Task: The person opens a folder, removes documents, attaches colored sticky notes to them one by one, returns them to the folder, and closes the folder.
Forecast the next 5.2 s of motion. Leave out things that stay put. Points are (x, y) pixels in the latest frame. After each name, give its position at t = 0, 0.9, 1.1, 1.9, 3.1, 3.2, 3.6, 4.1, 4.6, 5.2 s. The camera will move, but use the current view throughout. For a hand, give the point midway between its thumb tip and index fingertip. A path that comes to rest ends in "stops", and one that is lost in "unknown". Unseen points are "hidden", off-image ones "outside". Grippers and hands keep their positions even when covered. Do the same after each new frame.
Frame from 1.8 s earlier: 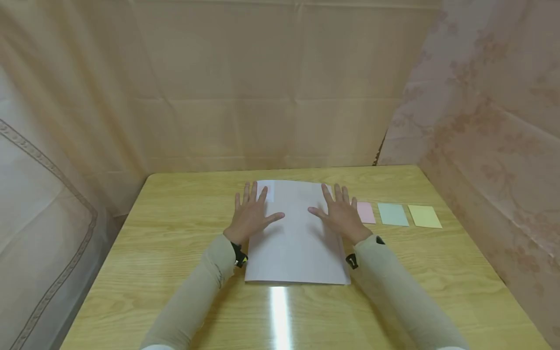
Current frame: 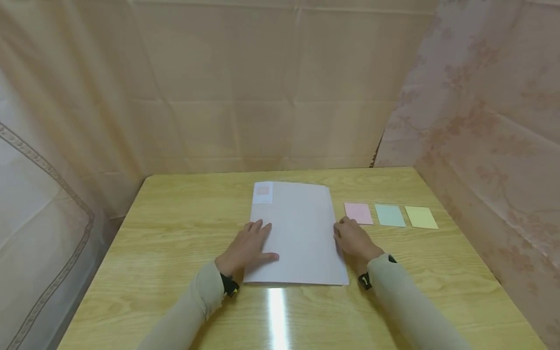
white plastic folder with metal clip: (295, 233) (295, 233) (295, 233) (295, 233) (283, 223) (279, 223) (255, 226) (252, 227) (250, 227) (249, 230)
left hand: (276, 241) (279, 264) (281, 267) (280, 266) (256, 255) (254, 254) (239, 254) (223, 251) (194, 241) (161, 249)
right hand: (335, 231) (335, 231) (335, 231) (336, 231) (332, 226) (330, 226) (315, 235) stops

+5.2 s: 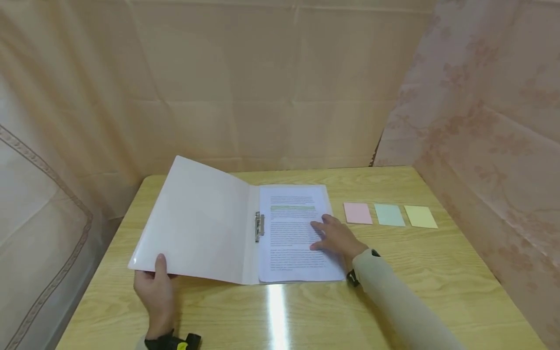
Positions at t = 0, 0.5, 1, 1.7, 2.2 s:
left hand: (158, 250) (147, 262) (180, 269) (195, 255) (203, 234)

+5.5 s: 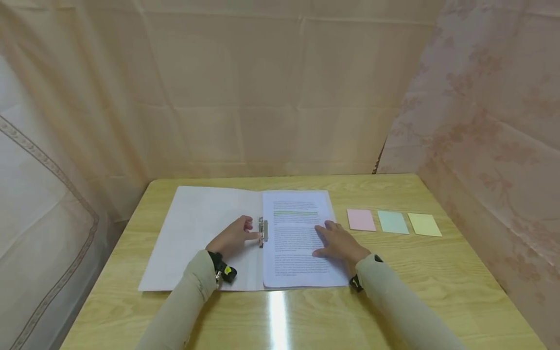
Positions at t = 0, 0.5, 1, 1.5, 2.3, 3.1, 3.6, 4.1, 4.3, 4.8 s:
left hand: (258, 228) (259, 228) (260, 225) (259, 221) (262, 234) (268, 241) stops

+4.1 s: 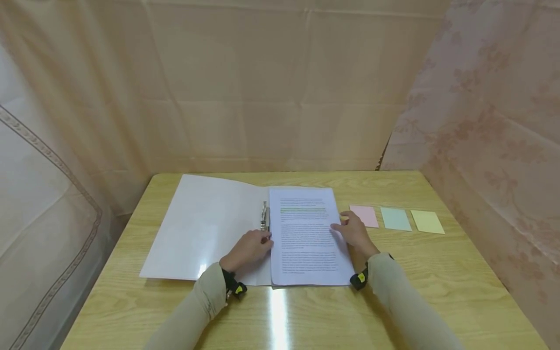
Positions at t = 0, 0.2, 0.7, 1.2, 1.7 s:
left hand: (273, 239) (273, 239) (273, 238) (260, 235) (222, 218)

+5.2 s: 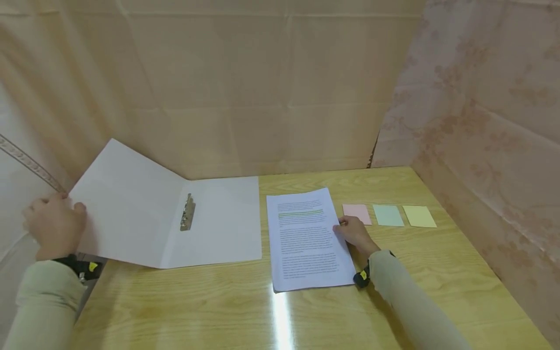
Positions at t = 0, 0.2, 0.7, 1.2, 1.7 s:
left hand: (68, 200) (78, 192) (151, 189) (197, 202) (218, 209)

